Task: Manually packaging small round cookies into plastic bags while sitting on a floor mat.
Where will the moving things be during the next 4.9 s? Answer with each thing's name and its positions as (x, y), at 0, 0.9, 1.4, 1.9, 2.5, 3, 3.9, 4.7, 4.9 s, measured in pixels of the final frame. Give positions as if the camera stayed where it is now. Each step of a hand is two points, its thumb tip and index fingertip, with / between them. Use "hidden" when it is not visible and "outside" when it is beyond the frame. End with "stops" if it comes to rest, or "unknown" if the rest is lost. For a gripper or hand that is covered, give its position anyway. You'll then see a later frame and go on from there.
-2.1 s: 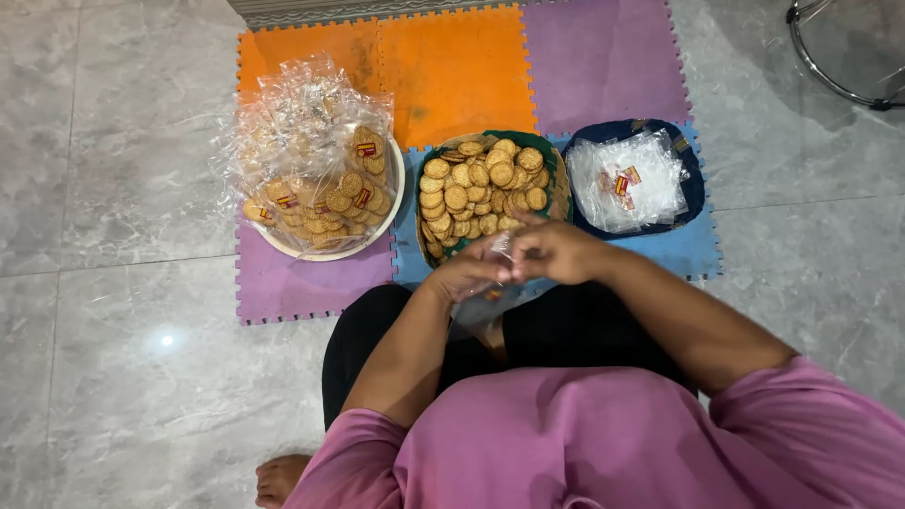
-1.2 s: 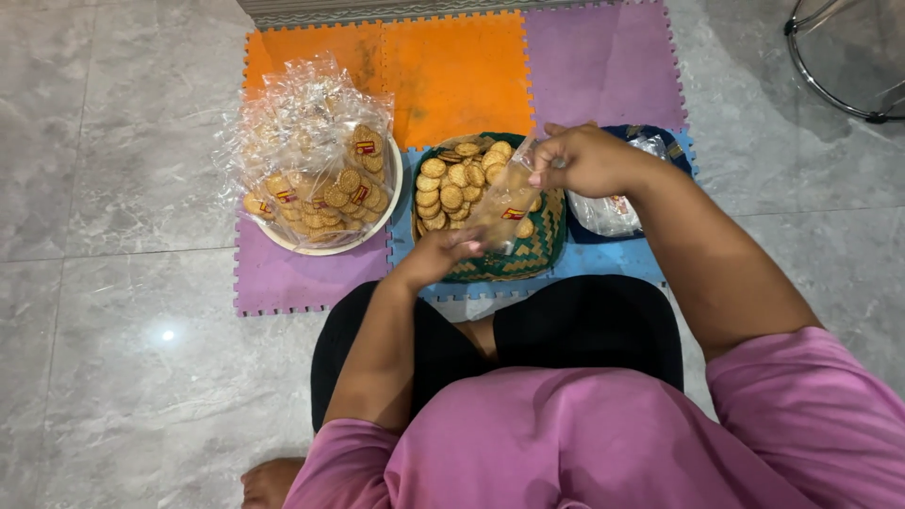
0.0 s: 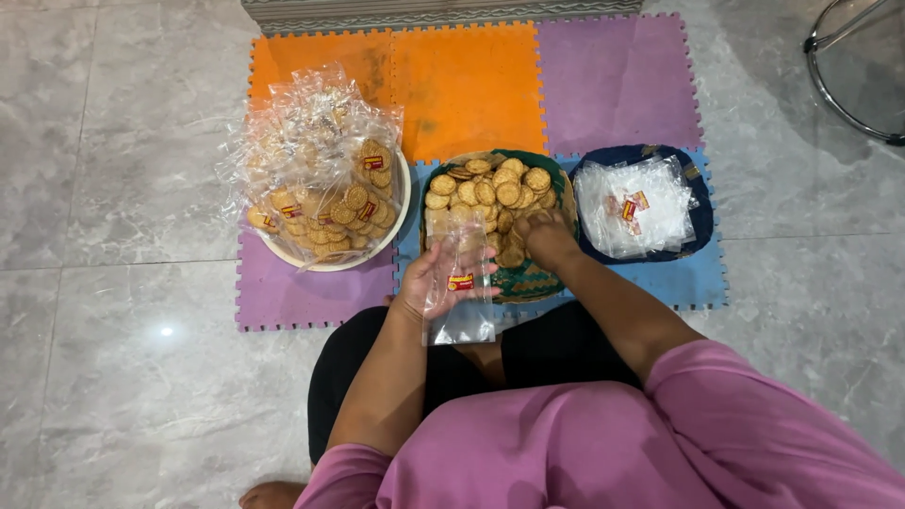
clear plastic bag with red label: (460, 276) (476, 291) (479, 296) (494, 227) (481, 218) (475, 220) (489, 235) (503, 252) (504, 250)
round golden cookie: hidden (540, 206) (476, 306) (464, 241) (444, 225) (437, 227) (449, 231) (468, 241) (468, 241)
round golden cookie: hidden hidden hidden hidden hidden hidden (536, 232) (492, 263) (493, 262)
left hand: (434, 240)/(468, 231) (463, 257)/(497, 247) (464, 250)/(506, 256) (473, 257)/(470, 242) (442, 235)/(443, 230) (434, 240)/(434, 236) (446, 241)/(443, 238) (465, 249)/(467, 252) (462, 243)/(469, 253)
right hand: (530, 242)/(523, 224) (543, 208)/(552, 189) (496, 271)/(498, 254) (522, 206)/(538, 204) (533, 234)/(534, 227) (522, 263)/(513, 248) (550, 224)/(551, 216) (507, 281)/(505, 242) (511, 274)/(511, 244)

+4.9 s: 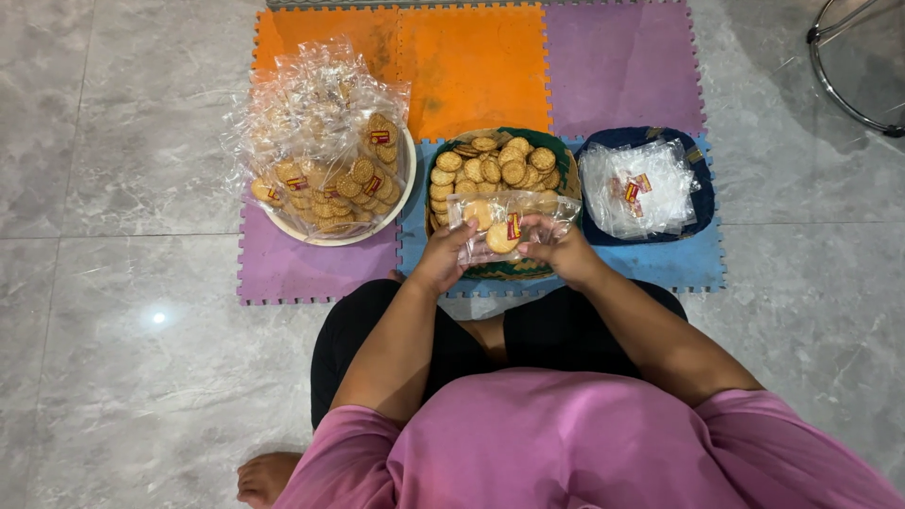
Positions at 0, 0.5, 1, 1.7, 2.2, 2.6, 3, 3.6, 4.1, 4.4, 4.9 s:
clear plastic bag with red label: (513, 226) (515, 224) (517, 232) (510, 239) (508, 249) (506, 244) (506, 225) (509, 220) (505, 224) (493, 206) (491, 206)
round golden cookie: (478, 215) (477, 215) (480, 223) (471, 226) (469, 236) (467, 232) (461, 228) (463, 229) (459, 229) (446, 216) (443, 221)
round golden cookie: (502, 238) (501, 236) (500, 244) (481, 250) (478, 261) (476, 257) (471, 253) (475, 250) (468, 249) (460, 238) (457, 243)
left hand: (472, 217)/(478, 228) (473, 213)/(479, 224) (483, 225)/(486, 231) (478, 223)/(483, 230) (484, 235)/(486, 236) (480, 231)/(487, 234) (481, 239)/(479, 228) (481, 238)/(480, 227) (477, 237)/(474, 220) (462, 227)/(458, 213) (457, 232)/(452, 215)
right hand: (520, 250)/(520, 221) (521, 250)/(521, 222) (522, 246)/(523, 233) (527, 270)/(509, 243) (520, 280)/(503, 267) (510, 269)/(504, 262) (537, 226)/(537, 218) (544, 209)/(552, 202) (540, 228)/(545, 216) (551, 186)/(550, 184) (503, 284)/(496, 248)

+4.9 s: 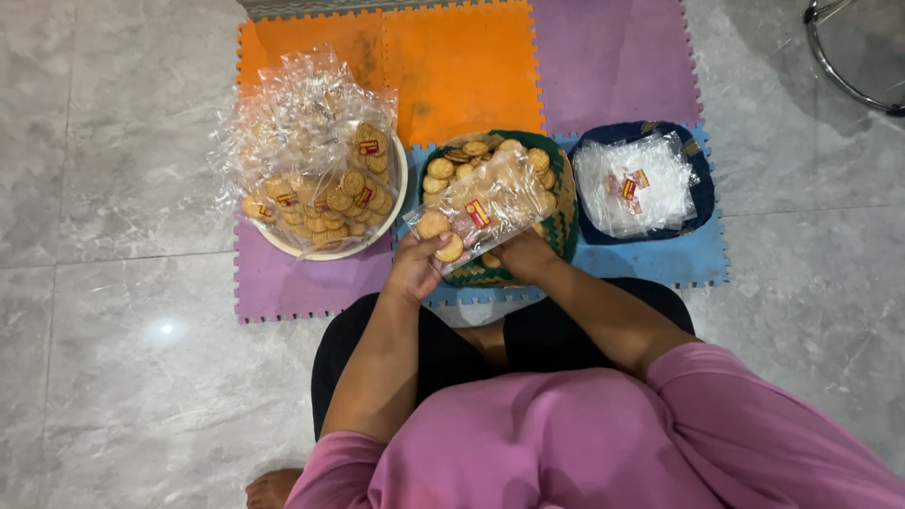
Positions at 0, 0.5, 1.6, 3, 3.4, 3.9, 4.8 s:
clear plastic bag with red label: (481, 209) (479, 212) (495, 233) (508, 234) (506, 239) (499, 230) (495, 232)
round golden cookie: (433, 226) (433, 227) (451, 233) (464, 236) (465, 242) (460, 237) (452, 237)
round golden cookie: (448, 247) (447, 248) (459, 258) (476, 264) (476, 269) (476, 262) (468, 262)
round golden cookie: hidden (556, 179) (495, 245) (498, 232) (498, 242) (487, 231) (475, 229)
left hand: (447, 237)/(443, 219) (449, 237)/(446, 217) (474, 247)/(466, 225) (488, 259)/(480, 235) (493, 263)/(489, 244) (482, 241)/(480, 232) (472, 233)/(470, 228)
right hand: (498, 285)/(490, 249) (567, 178)/(567, 168) (514, 257)/(510, 229) (511, 250)/(517, 225) (509, 246)/(508, 232) (506, 239)/(509, 221) (517, 249)/(498, 219)

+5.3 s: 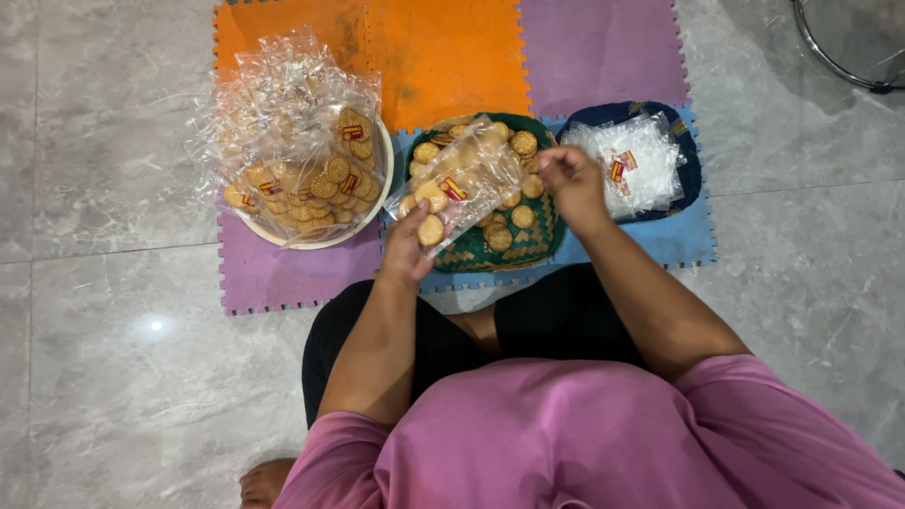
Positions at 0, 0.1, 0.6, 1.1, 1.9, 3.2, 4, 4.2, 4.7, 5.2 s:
clear plastic bag with red label: (455, 184) (453, 183) (463, 193) (456, 184) (470, 198) (479, 206) (482, 214) stops
round golden cookie: (410, 206) (406, 206) (416, 212) (406, 207) (420, 209) (431, 211) stops
round golden cookie: (430, 230) (427, 230) (437, 237) (427, 230) (436, 236) (450, 238) stops
round golden cookie: (431, 197) (427, 196) (440, 202) (427, 196) (443, 203) (457, 207) stops
round golden cookie: hidden hidden hidden (539, 196) (543, 162) (492, 207) (480, 227) (474, 231) (474, 229) (467, 234)
left hand: (427, 205)/(428, 200) (424, 205)/(426, 200) (432, 209)/(434, 206) (419, 207)/(422, 203) (436, 210)/(436, 205) (452, 217)/(449, 206) (458, 220)/(453, 203) (457, 219)/(452, 203) (461, 225)/(453, 202) (460, 227)/(451, 205)
right hand: (542, 159)/(540, 155) (520, 195)/(519, 192) (511, 246)/(496, 230) (547, 195)/(545, 199) (556, 168)/(562, 147) (510, 207)/(507, 190) (506, 231)/(493, 206) (506, 228)/(495, 212) (507, 231)/(484, 192) (517, 239)/(491, 220)

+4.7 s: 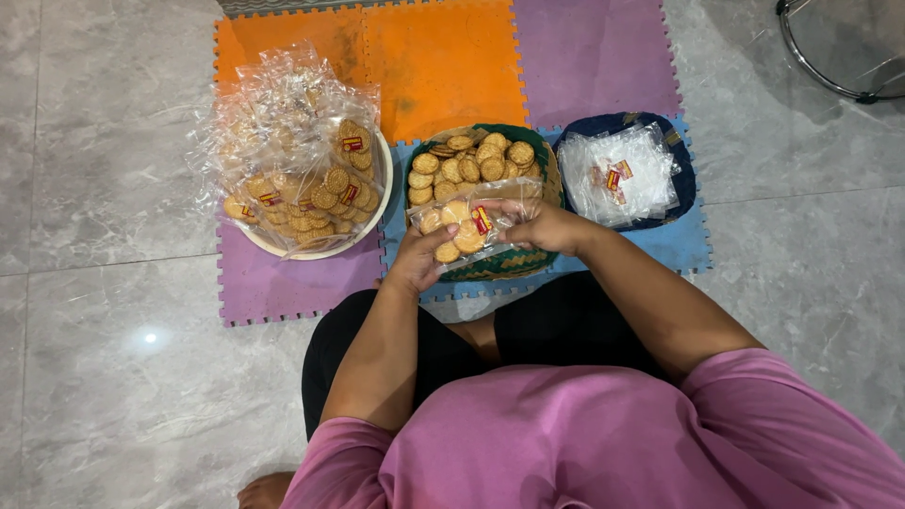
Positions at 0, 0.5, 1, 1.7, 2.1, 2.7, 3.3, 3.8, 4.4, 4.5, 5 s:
clear plastic bag with red label: (478, 221) (476, 224) (453, 191) (458, 197) (461, 196) (473, 215) (476, 216) (485, 220) (487, 225) (492, 227) (500, 229)
round golden cookie: (431, 222) (429, 222) (403, 212) (410, 215) (409, 213) (424, 220) (427, 220) (439, 221) (440, 223) (445, 223) (465, 248)
round golden cookie: (447, 250) (443, 251) (425, 237) (431, 241) (429, 238) (438, 246) (440, 247) (451, 249) (449, 251) (455, 252) (480, 268)
round golden cookie: (455, 215) (453, 218) (424, 200) (432, 205) (430, 202) (449, 212) (452, 212) (463, 216) (465, 218) (469, 218) (484, 231)
round golden cookie: (470, 238) (463, 242) (440, 221) (447, 226) (445, 225) (457, 236) (461, 237) (471, 240) (471, 243) (476, 242) (497, 251)
round golden cookie: hidden hidden hidden hidden (514, 220) (547, 184) (521, 201) (495, 213) (501, 219) (495, 216) (504, 223)
left hand: (457, 233)/(449, 211) (456, 236)/(447, 214) (428, 216)/(419, 202) (435, 220)/(427, 206) (433, 218)/(426, 204) (449, 229)/(442, 212) (453, 229)/(446, 211) (467, 234)/(457, 213) (466, 234)/(459, 214) (472, 234)/(465, 218) (418, 199)/(477, 222)
right hand: (502, 239)/(479, 201) (512, 247)/(486, 229) (525, 161)/(520, 162) (512, 257)/(496, 241) (520, 226)/(516, 210) (554, 187)/(560, 166) (539, 197)/(537, 186) (510, 228)/(506, 199) (518, 236)/(511, 219) (517, 243)/(509, 215) (530, 231)/(520, 209)

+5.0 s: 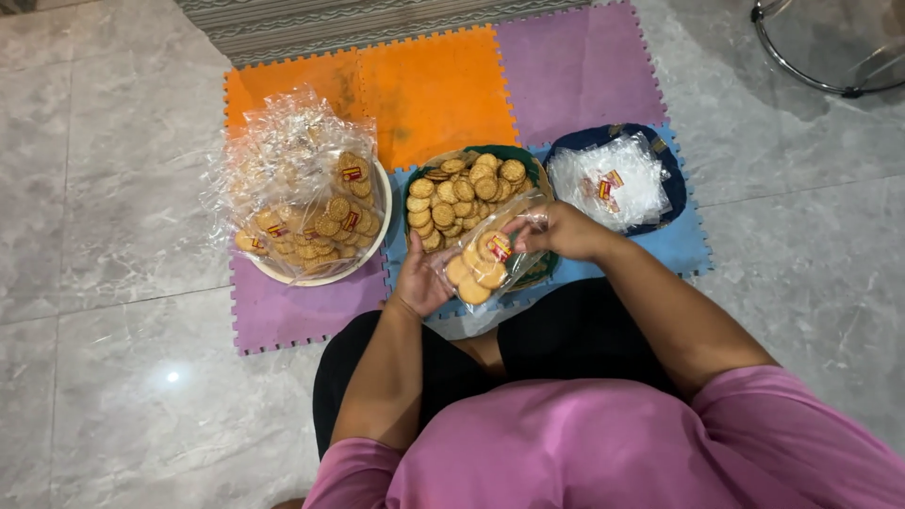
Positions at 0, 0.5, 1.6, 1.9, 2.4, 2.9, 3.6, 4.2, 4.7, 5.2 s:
clear plastic bag with red label: (491, 252) (484, 262) (474, 244) (482, 248) (481, 253) (484, 264) (488, 264) (480, 263) (477, 253) (477, 263)
round golden cookie: (458, 271) (465, 298) (457, 285) (458, 288) (458, 291) (461, 300) (468, 301) (459, 300) (459, 295) (457, 305)
round golden cookie: (474, 290) (487, 308) (480, 289) (479, 290) (479, 292) (483, 306) (490, 304) (482, 304) (481, 294) (481, 307)
round golden cookie: (475, 254) (470, 279) (460, 267) hidden hidden hidden hidden hidden hidden hidden
round golden cookie: (493, 246) (479, 262) (465, 250) (469, 254) (469, 256) (476, 263) (480, 259) (470, 258) (463, 255) (465, 264)
round golden cookie: hidden hidden (520, 175) (501, 184) (481, 238) (498, 265) (502, 261) (494, 260) (483, 250) (486, 263)
left hand: (410, 228)/(469, 246) (481, 276)/(482, 260) (479, 265)/(471, 245) (484, 272)/(479, 252) (481, 275)/(478, 256) (485, 288)/(484, 247) (488, 284)/(481, 234) (482, 285)/(475, 236) (478, 269)/(472, 237) (482, 282)/(474, 242)
right hand: (519, 251)/(509, 231) (490, 242)/(485, 233) (533, 173)/(541, 156) (508, 183)/(505, 161) (494, 256)/(486, 227) (490, 260)/(502, 251) (492, 251)/(504, 246) (492, 246)/(500, 240) (468, 232)/(478, 234) (473, 246)/(485, 245)

